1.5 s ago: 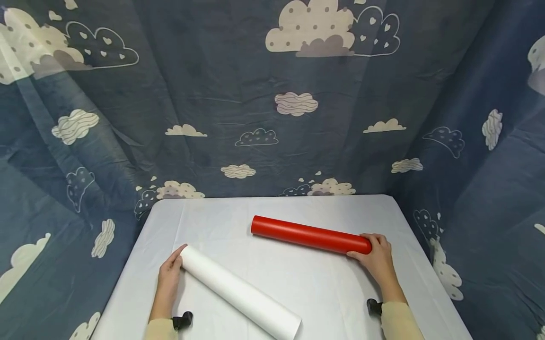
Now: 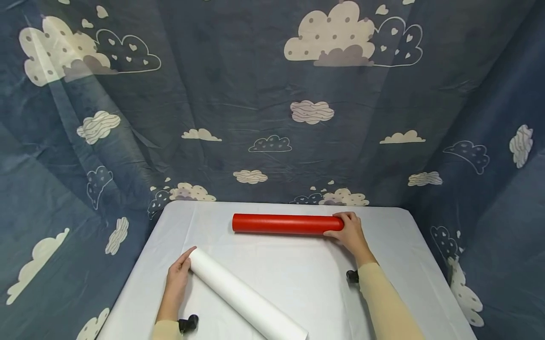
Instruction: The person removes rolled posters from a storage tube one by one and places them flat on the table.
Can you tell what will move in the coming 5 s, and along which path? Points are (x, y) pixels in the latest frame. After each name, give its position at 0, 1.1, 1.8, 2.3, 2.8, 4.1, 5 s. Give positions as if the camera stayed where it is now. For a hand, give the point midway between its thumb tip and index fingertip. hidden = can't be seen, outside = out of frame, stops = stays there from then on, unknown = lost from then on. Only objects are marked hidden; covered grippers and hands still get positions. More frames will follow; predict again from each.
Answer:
racing poster with white back: (245, 297) (246, 297) (254, 296) (272, 286) (276, 286) (281, 281) (286, 289)
left hand: (202, 250) (202, 251) (203, 257) (214, 265) (228, 267) (273, 278) (285, 297)
right hand: (337, 222) (333, 220) (339, 230) (323, 267) (325, 287) (326, 273) (310, 276)

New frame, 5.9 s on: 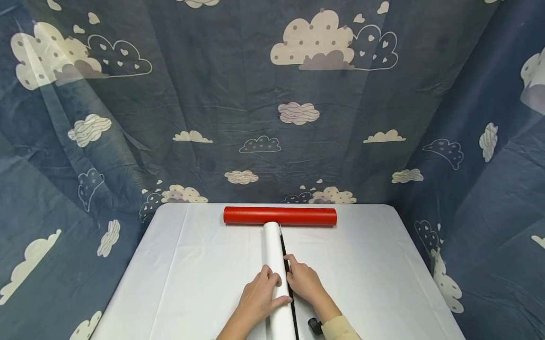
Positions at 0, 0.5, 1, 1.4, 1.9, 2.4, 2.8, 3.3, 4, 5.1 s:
left hand: (293, 291) (294, 293) (291, 293) (291, 294) (288, 295) (287, 294) (284, 294) (283, 293) (278, 291) (274, 291)
right hand: (294, 265) (295, 277) (298, 276) (301, 277) (303, 277) (304, 276) (306, 275) (308, 275) (313, 274) (320, 272)

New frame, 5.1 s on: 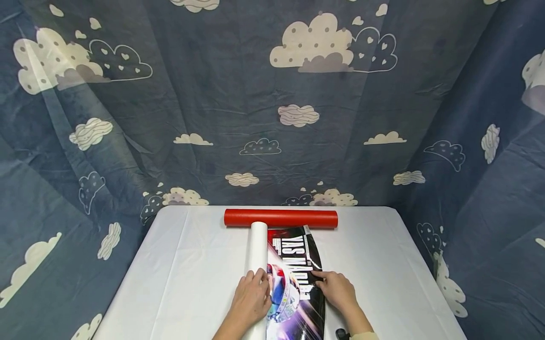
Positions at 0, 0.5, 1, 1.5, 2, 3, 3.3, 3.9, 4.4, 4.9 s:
left hand: (274, 294) (273, 291) (270, 293) (263, 292) (260, 292) (257, 294) (256, 295) (252, 296) (249, 293) (245, 292)
right hand: (321, 275) (324, 275) (326, 275) (328, 274) (332, 275) (337, 275) (338, 275) (341, 276) (343, 276) (347, 275)

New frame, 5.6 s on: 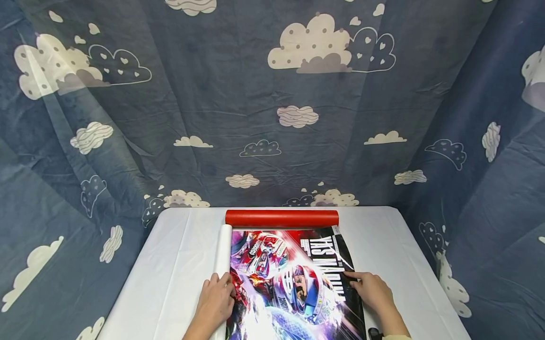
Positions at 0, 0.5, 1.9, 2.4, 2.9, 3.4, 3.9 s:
left hand: (240, 295) (237, 295) (212, 286) (202, 284) (193, 278) (188, 275) (190, 269)
right hand: (355, 277) (358, 277) (367, 282) (368, 280) (380, 280) stops

